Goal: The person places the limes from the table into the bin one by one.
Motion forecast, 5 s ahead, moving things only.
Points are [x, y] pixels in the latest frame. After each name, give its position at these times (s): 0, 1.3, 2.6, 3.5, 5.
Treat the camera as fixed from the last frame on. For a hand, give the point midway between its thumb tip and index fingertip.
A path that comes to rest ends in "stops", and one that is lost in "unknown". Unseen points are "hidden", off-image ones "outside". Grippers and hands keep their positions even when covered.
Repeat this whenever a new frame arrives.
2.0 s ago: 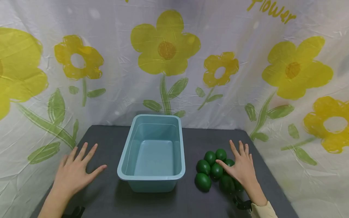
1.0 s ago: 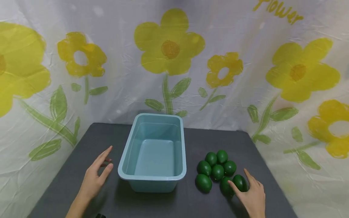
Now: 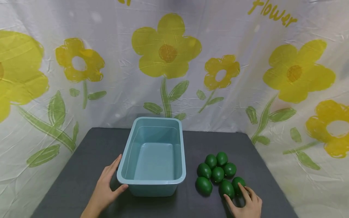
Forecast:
green lime: [227, 190] [228, 188] [230, 181] [219, 172] [209, 158]
right hand: [228, 188] [225, 188] [228, 178] [218, 169] [207, 157]

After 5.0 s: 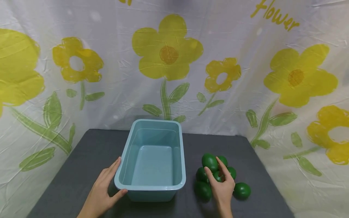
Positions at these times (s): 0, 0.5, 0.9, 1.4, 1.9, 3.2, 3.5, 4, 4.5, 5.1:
green lime: [210, 162] [206, 160] [203, 157] [197, 156] [192, 154] [175, 152] [142, 174] stops
right hand: [208, 161] [204, 158] [201, 157] [196, 155] [190, 154] [173, 151] [176, 148] [179, 149] [190, 150] [203, 154]

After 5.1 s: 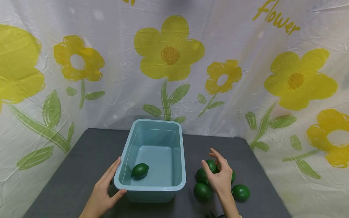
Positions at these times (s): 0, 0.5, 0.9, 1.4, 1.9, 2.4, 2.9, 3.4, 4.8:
right hand: [203, 155] [212, 160] [221, 165] [229, 169] [235, 174] [236, 178] [235, 183] [235, 187] [237, 186]

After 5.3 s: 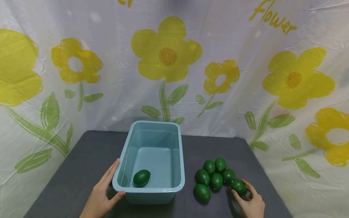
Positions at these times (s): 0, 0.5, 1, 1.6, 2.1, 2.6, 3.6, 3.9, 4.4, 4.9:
green lime: [238, 187] [235, 184] [228, 180] [221, 176] [216, 171] [211, 166] [203, 158] [198, 155] [189, 151] [180, 152]
right hand: [234, 184] [231, 181] [225, 176] [217, 170] [213, 167] [208, 163] [201, 154] [196, 151] [187, 149] [178, 149]

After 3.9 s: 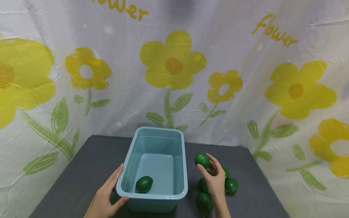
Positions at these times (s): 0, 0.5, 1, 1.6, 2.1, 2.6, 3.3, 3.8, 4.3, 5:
green lime: [202, 160] [194, 156] [186, 157] [177, 158] [167, 184] stops
right hand: [199, 157] [191, 155] [182, 155] [172, 157] [170, 158] [172, 158] [183, 159] [189, 162] [196, 167] [205, 176]

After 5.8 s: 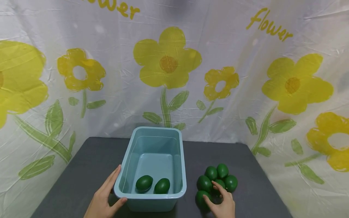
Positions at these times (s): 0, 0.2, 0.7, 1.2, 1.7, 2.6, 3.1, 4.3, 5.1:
green lime: [203, 200] [203, 200] [203, 200] [203, 199] [204, 198] [205, 192] [204, 187] [201, 177] [198, 166]
right hand: [204, 186] [202, 189] [198, 194] [199, 198] [200, 196] [202, 190] [200, 185] [200, 174] [199, 163]

